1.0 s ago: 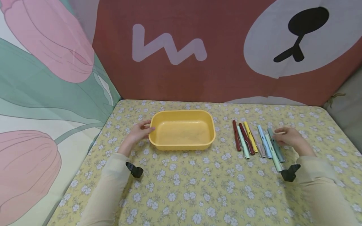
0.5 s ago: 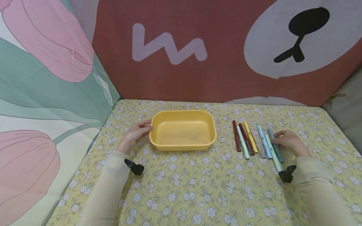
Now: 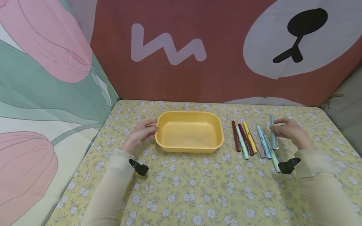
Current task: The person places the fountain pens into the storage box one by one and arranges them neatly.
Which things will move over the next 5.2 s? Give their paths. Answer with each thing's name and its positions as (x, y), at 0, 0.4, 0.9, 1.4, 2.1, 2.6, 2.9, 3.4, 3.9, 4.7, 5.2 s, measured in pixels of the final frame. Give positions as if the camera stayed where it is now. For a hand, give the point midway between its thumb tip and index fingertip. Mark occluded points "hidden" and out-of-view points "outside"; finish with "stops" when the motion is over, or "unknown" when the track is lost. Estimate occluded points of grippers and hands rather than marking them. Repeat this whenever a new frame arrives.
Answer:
yellow plastic storage box: (189, 132) (195, 134) (198, 135) stops
gray-teal fountain pen: (274, 132) (246, 122) (203, 128) (186, 132) (176, 135) (176, 135) (177, 136) (178, 136) stops
left hand: (160, 124) (165, 127) (168, 128) stops
right hand: (273, 124) (246, 114) (203, 120) (185, 125) (175, 133) (176, 134) (176, 134) (179, 135) (181, 134) (206, 116) (243, 113)

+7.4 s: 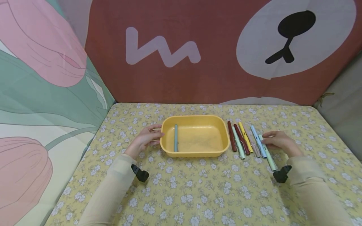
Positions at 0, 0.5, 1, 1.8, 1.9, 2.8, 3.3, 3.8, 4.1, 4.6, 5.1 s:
pale green fountain pen: (268, 153) (268, 149) (269, 146) (257, 132) (253, 130) (220, 124) (201, 130) (192, 134) (188, 136) (184, 136) (184, 137)

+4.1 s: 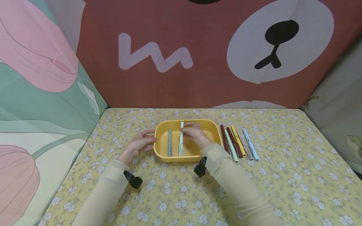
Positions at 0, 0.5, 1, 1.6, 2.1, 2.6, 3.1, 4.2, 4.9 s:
pale green fountain pen: (182, 139) (178, 140) (178, 141) (176, 141) stops
right hand: (183, 128) (178, 130) (179, 133) (175, 138) (175, 139) (174, 140) (174, 139) (201, 117) (236, 116)

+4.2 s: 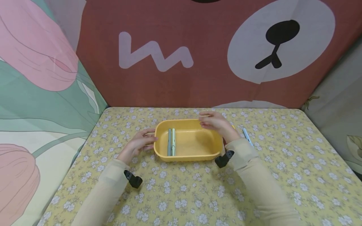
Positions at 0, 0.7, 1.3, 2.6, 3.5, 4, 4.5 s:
light blue fountain pen: (249, 139) (249, 139) (249, 139) (249, 139) (251, 144) (253, 140) (245, 128)
right hand: (201, 116) (237, 116) (251, 127) (250, 134) (249, 135) (253, 131) (246, 118)

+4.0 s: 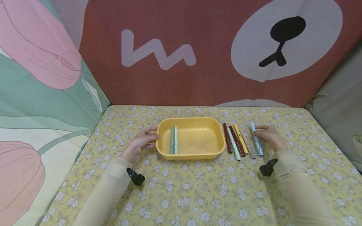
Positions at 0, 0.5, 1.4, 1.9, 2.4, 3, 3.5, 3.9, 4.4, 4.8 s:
light blue fountain pen: (257, 139) (248, 127) (206, 127) (191, 134) (184, 137) (180, 139) stops
right hand: (256, 130) (249, 117) (208, 116) (194, 124) (186, 129) (182, 133) (181, 134) stops

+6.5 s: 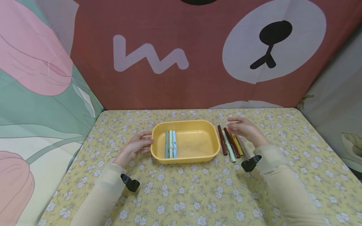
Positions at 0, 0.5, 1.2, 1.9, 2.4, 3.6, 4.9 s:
dusty pink fountain pen: (243, 146) (243, 146) (243, 146) (242, 144) (243, 142) (218, 123) (183, 139)
right hand: (229, 122) (240, 130) (240, 135) (240, 137) (243, 134) (218, 116) (183, 133)

